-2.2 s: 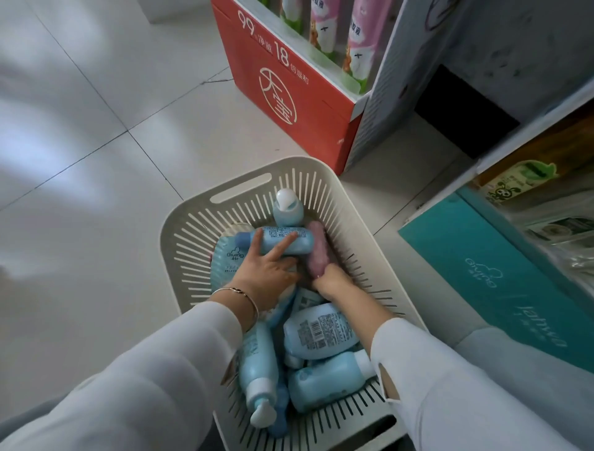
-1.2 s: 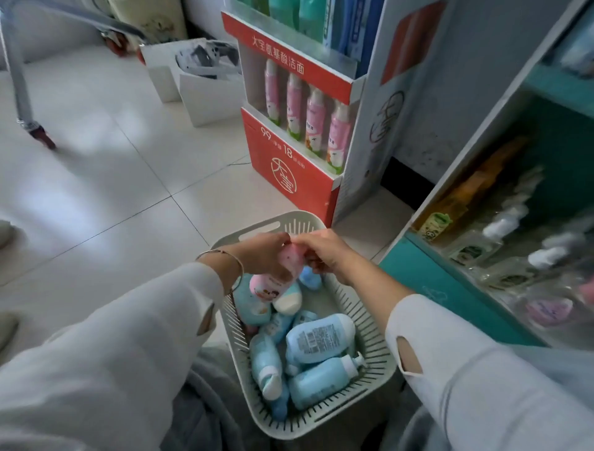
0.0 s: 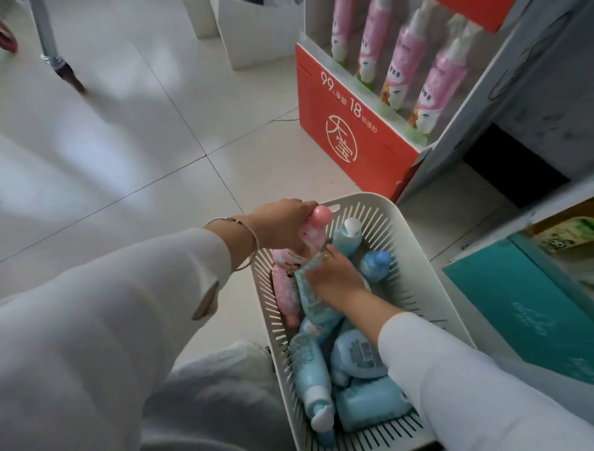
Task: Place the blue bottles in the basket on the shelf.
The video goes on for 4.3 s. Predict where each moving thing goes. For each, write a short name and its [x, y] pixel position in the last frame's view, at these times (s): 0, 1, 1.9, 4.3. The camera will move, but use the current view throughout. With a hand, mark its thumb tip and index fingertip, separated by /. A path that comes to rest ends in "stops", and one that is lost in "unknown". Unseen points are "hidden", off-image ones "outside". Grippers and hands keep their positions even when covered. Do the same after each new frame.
pink baby lotion bottle: [303, 240] [307, 239] [356, 226] hidden
pink baby lotion bottle: [286, 296] [287, 293] [316, 281] hidden
flat light blue bottle with cream cap: [316, 293] [343, 284] stops
left hand: [309, 247]/[314, 220] [312, 248]/[317, 215] [362, 237]/[363, 198] unknown
right hand: [320, 287]/[319, 284] [289, 312]/[291, 305] [334, 266]/[338, 264] unknown

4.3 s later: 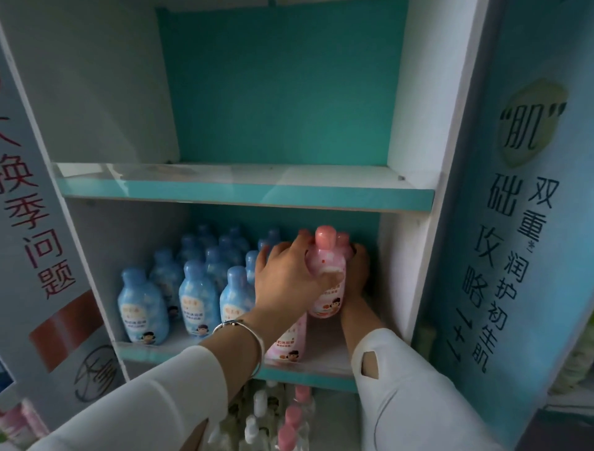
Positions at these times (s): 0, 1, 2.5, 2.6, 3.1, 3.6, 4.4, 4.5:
pink baby lotion bottle: [326, 274] [338, 275] [342, 270] stops
left hand: [337, 266]/[313, 233] [326, 281]/[313, 236] outside outside outside outside outside outside
right hand: [334, 235]/[332, 247] [324, 293]/[347, 276] outside outside outside outside outside outside

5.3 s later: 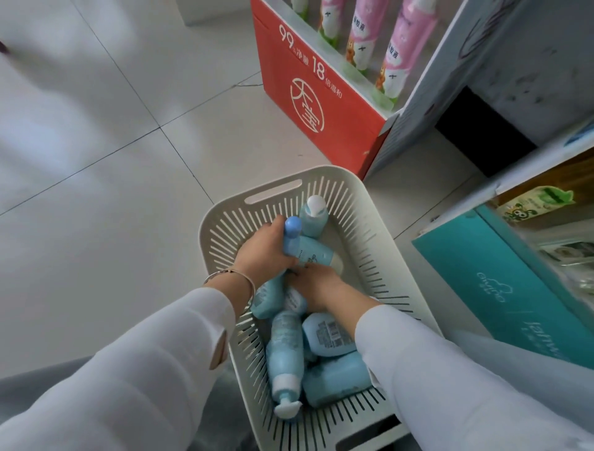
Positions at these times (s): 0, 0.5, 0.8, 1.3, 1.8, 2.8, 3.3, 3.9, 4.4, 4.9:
blue baby lotion bottle: [291, 238] [323, 232] outside hidden hidden hidden hidden hidden hidden hidden
blue baby lotion bottle: [296, 298] [327, 261] [444, 217] hidden hidden hidden hidden hidden hidden hidden
left hand: [294, 258]/[286, 230] [320, 253]/[314, 207] [480, 171]/[462, 32] unknown
right hand: [293, 289]/[289, 271] [336, 289]/[346, 252] [442, 249]/[450, 234] unknown

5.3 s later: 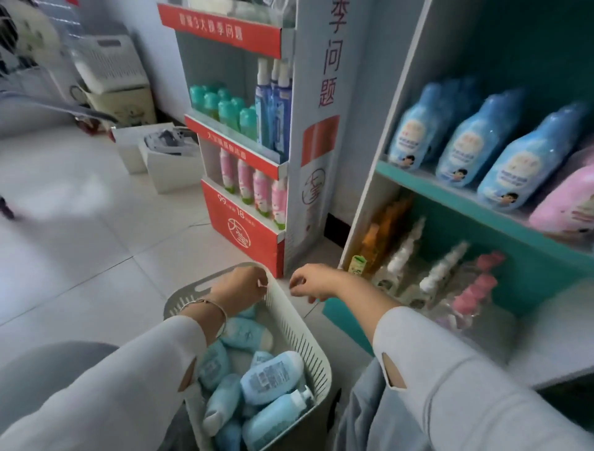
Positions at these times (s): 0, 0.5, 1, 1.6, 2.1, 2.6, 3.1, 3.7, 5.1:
blue baby lotion bottle: [229, 435] [229, 435] [229, 435] [229, 435] [229, 435] [229, 435] [224, 434] [226, 417] outside
light blue pump bottle: [261, 360] [261, 360] [254, 368] [251, 333] [251, 337] [254, 337] [247, 345] [247, 345] hidden
left hand: [263, 283]/[268, 279] [231, 336]/[238, 335] [232, 369]/[237, 362] [240, 356]/[238, 335] [230, 352]/[237, 330] [243, 342]/[249, 340] [219, 378]/[228, 378] [227, 380]/[234, 377] outside
right hand: [289, 289]/[289, 287] [264, 342]/[268, 341] [244, 371]/[252, 358] [245, 319]/[259, 312] [261, 325]/[274, 327] [263, 328]/[267, 324] [225, 449]/[221, 437] [235, 393]/[224, 399] outside

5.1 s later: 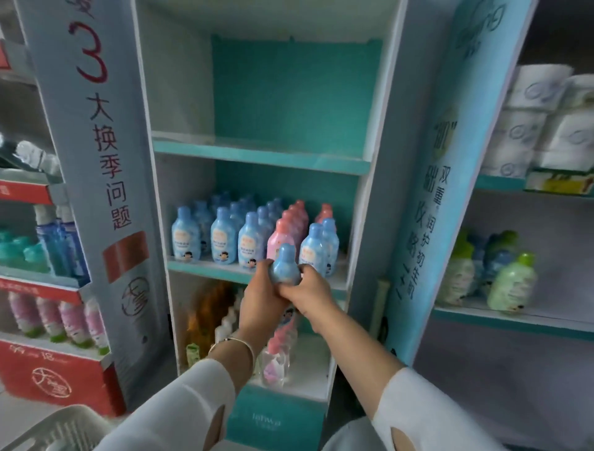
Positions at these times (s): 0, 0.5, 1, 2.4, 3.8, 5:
blue baby lotion bottle: [329, 244] [329, 244] [329, 244] [329, 244] [329, 244] [321, 227]
blue baby lotion bottle: [285, 267] [332, 255] [330, 252] [341, 253] [339, 246] [336, 254]
left hand: [288, 292]/[281, 263] [306, 262]/[313, 226] [311, 248]/[307, 219] [303, 266]/[301, 238] [266, 283]/[273, 261] [310, 225]/[312, 222]
right hand: [271, 284]/[285, 271] [319, 254]/[338, 245] [318, 250]/[343, 239] [318, 246]/[320, 224] [313, 279]/[307, 254] [317, 218]/[317, 220]

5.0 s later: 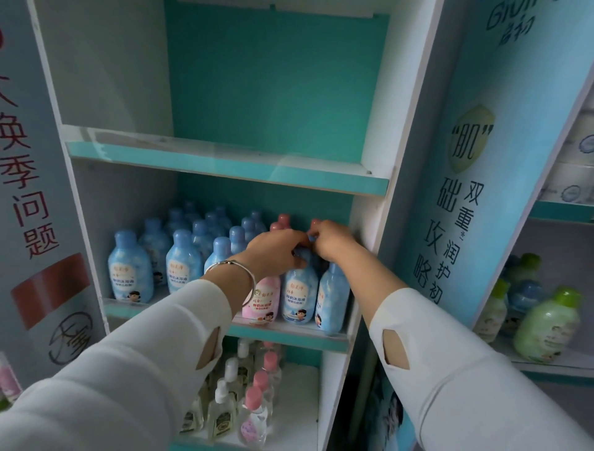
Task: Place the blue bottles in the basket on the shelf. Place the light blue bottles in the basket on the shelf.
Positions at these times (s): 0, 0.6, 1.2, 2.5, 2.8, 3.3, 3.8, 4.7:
left hand: [301, 255]/[303, 249] [273, 273]/[284, 251] outside outside outside outside outside outside/[381, 433]
right hand: [307, 241]/[308, 244] [283, 269]/[280, 238] outside outside outside outside outside [381, 450]/[389, 420]

